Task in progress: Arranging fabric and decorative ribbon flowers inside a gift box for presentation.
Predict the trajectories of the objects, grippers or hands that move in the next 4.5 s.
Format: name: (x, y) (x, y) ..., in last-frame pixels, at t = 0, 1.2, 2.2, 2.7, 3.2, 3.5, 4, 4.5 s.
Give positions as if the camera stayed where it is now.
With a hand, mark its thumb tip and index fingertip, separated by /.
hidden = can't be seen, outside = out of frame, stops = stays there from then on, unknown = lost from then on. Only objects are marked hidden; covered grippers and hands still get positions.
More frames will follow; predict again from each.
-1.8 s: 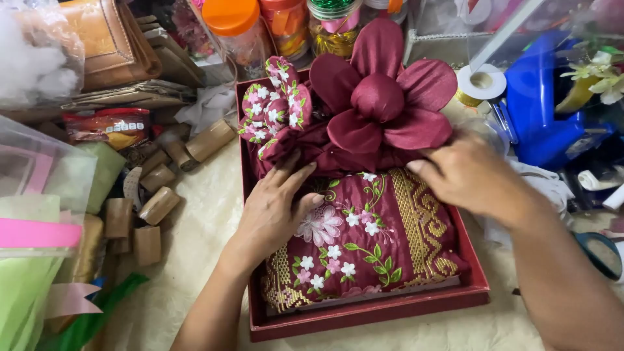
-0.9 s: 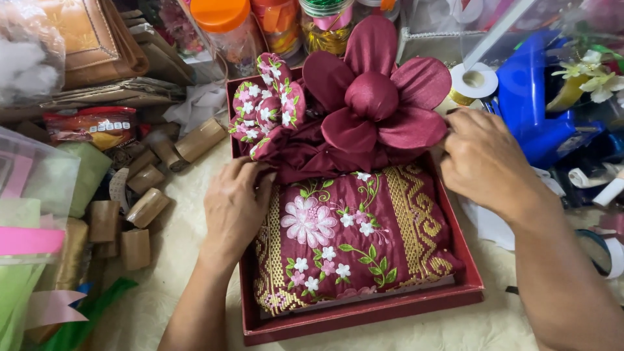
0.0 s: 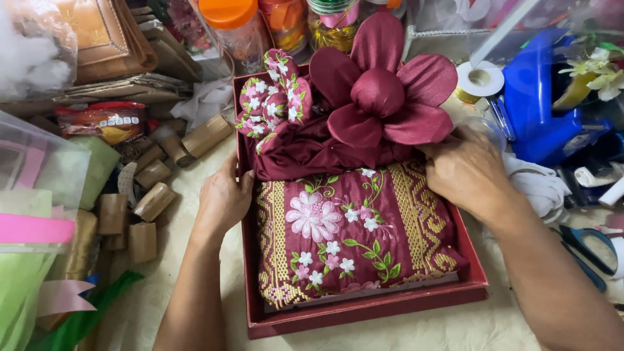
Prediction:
maroon gift box with embroidered fabric: (353, 206) (322, 199) stops
thin metal straight pin: hidden hidden hidden hidden hidden hidden (474, 135) (455, 175)
left hand: (251, 173)/(242, 154) (246, 145)/(246, 128) (313, 207)/(313, 171) (340, 214)/(338, 181) (341, 216)/(339, 185) (341, 216)/(339, 185) (351, 224)/(352, 194) (389, 237)/(399, 205)
right hand: (427, 161)/(422, 155) (411, 192)/(407, 182) (485, 148)/(476, 142) (474, 143)/(476, 143) (481, 150)/(475, 150) (486, 150)/(487, 148) (494, 139)/(494, 140) (488, 156)/(492, 170)

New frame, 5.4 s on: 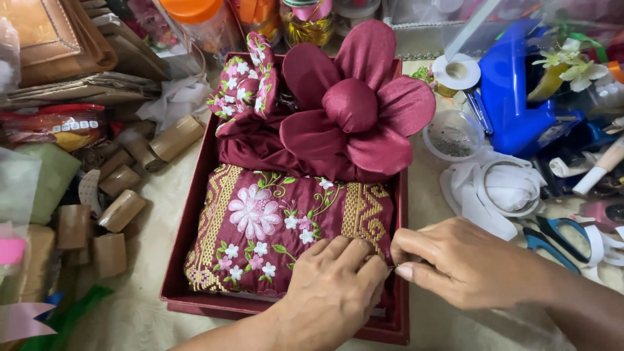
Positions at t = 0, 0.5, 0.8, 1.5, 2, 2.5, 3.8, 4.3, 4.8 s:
large maroon fabric flower: (350, 105) (350, 105) (350, 104) (344, 95) (343, 94) (345, 95) (343, 91) stops
thin metal straight pin: (392, 267) (386, 275) (381, 281) (381, 281) (381, 281) (381, 281) hidden hidden hidden
left hand: (385, 268)/(374, 275) (384, 233)/(383, 214) (386, 209)/(378, 182) (372, 168)/(375, 159) (359, 168)/(376, 150) (375, 180)/(385, 160) (365, 161)/(370, 150) (362, 163)/(364, 154) (358, 160)/(364, 145)
right hand: (398, 271)/(408, 267) (431, 200)/(438, 204) (446, 176)/(451, 179) (433, 139)/(443, 139) (425, 140)/(426, 141) (419, 127)/(418, 127) (392, 135)/(392, 130) (399, 140)/(401, 130) (427, 135)/(426, 134)

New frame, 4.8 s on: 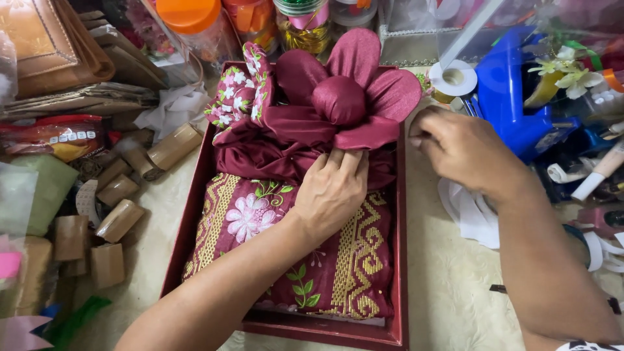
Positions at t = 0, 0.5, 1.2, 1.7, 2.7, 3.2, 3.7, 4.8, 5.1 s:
gathered maroon satin fabric: (282, 159) (282, 159) (281, 159) (278, 161) (269, 158) (261, 157) (253, 157) (250, 156) (256, 156)
thin metal straight pin: hidden hidden (388, 184) (387, 186) (369, 199) (368, 194) (376, 187) (366, 178) (368, 180)
left hand: (356, 169)/(362, 154) (357, 168)/(367, 146) (346, 170)/(349, 163) (349, 160)/(342, 173) (333, 155)/(328, 156) (322, 148)/(317, 151) (320, 158)/(310, 151) (315, 146)/(311, 134) (336, 161)/(332, 151)
right hand: (426, 143)/(425, 142) (384, 166)/(383, 165) (398, 178)/(380, 167) (394, 180)/(394, 179) (379, 192)/(386, 190) (381, 190)/(386, 184) (393, 181)/(396, 178) (380, 171)/(381, 167) (381, 170)/(384, 167)

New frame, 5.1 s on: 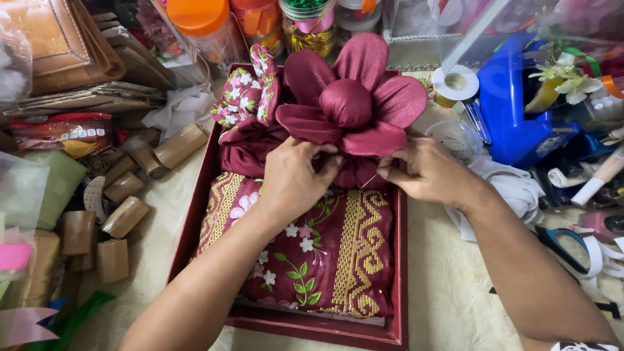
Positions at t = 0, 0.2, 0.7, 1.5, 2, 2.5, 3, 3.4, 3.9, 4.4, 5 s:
large maroon fabric flower: (346, 103) (343, 102) (343, 103) (344, 105) (340, 102) (340, 100) (341, 102) (340, 102) (336, 102) stops
gathered maroon satin fabric: (259, 157) (263, 157) (264, 157) (267, 156) (286, 158) (285, 156) (283, 160) (283, 159) stops
thin metal straight pin: (370, 181) (369, 181) (384, 173) hidden hidden hidden hidden hidden hidden hidden hidden
left hand: (338, 162)/(334, 152) (345, 165)/(331, 152) (339, 152)/(321, 157) (346, 166)/(330, 161) (389, 201)/(373, 151) (389, 205)/(373, 150) (385, 202)/(372, 155) (383, 202)/(367, 159) (380, 201)/(365, 157) (367, 193)/(354, 159) (368, 192)/(353, 154)
right hand: (382, 172)/(385, 169) (381, 171)/(384, 170) (394, 170)/(395, 163) (400, 145)/(407, 124) (391, 137)/(396, 116) (395, 144)/(402, 132) (392, 142)/(398, 127) (375, 145)/(378, 132) (368, 139)/(369, 128) (363, 138)/(359, 127) (357, 130)/(356, 125)

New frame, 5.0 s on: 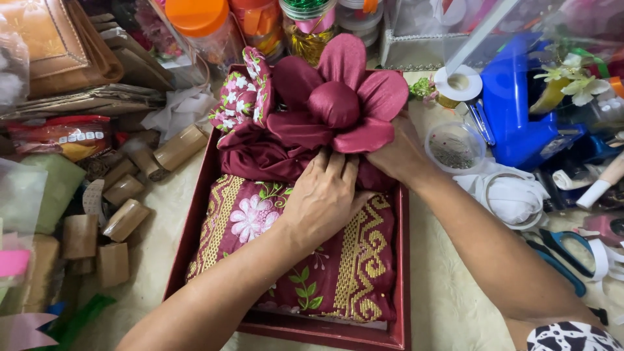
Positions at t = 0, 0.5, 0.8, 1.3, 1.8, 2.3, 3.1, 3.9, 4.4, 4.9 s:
gathered maroon satin fabric: (282, 161) (279, 163) (280, 163) (277, 161) (267, 159) stops
left hand: (370, 195)/(356, 156) (368, 193)/(354, 155) (367, 194)/(354, 154) (356, 181)/(353, 151) (332, 184)/(347, 165) (328, 172)/(331, 162) (328, 173)/(332, 156) (328, 172)/(332, 159) (326, 172)/(331, 159) (324, 167)/(324, 158)
right hand: (360, 132)/(359, 126) (373, 127)/(372, 121) (373, 126)/(372, 120) (396, 129)/(395, 121) (470, 150)/(449, 139) (444, 154)/(448, 150) (468, 142)/(455, 144) (451, 151)/(437, 146) (474, 157)/(451, 149) (466, 158)/(465, 161)

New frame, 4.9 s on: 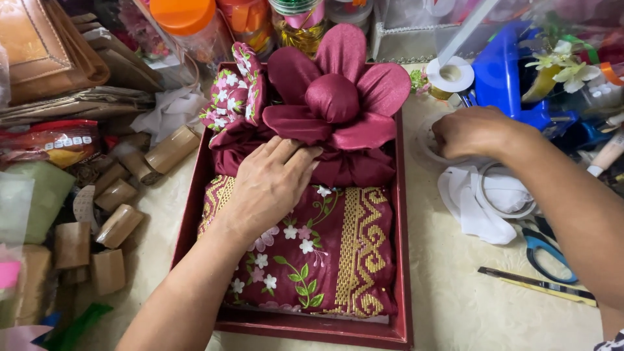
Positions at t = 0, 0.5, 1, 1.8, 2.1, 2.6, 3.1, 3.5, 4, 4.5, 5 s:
gathered maroon satin fabric: (249, 152) (249, 152) (249, 152) (249, 152) (249, 152) (249, 152) (249, 152) (249, 152) (249, 152) (249, 152) (300, 162)
thin metal straight pin: hidden hidden hidden (455, 118) (458, 118) (452, 127) (455, 126) hidden hidden hidden (339, 165)
left hand: (318, 161)/(317, 152) (313, 152)/(308, 149) (322, 155)/(309, 169) (439, 140)/(441, 138) (441, 137)/(443, 142) (430, 127)/(424, 114) (443, 122)/(439, 137) (438, 124)/(439, 131) (449, 123)/(443, 141) (315, 189)/(325, 172) (301, 148)/(296, 142)
right hand: (460, 147)/(458, 150) (461, 147)/(456, 149) (466, 127)/(459, 131) (467, 121)/(460, 122) (467, 121)/(458, 122) (463, 121)/(458, 130) (465, 128)/(458, 127) (471, 126)/(472, 132) (486, 123)/(489, 124) (447, 164)/(447, 165) (357, 176)/(360, 172)

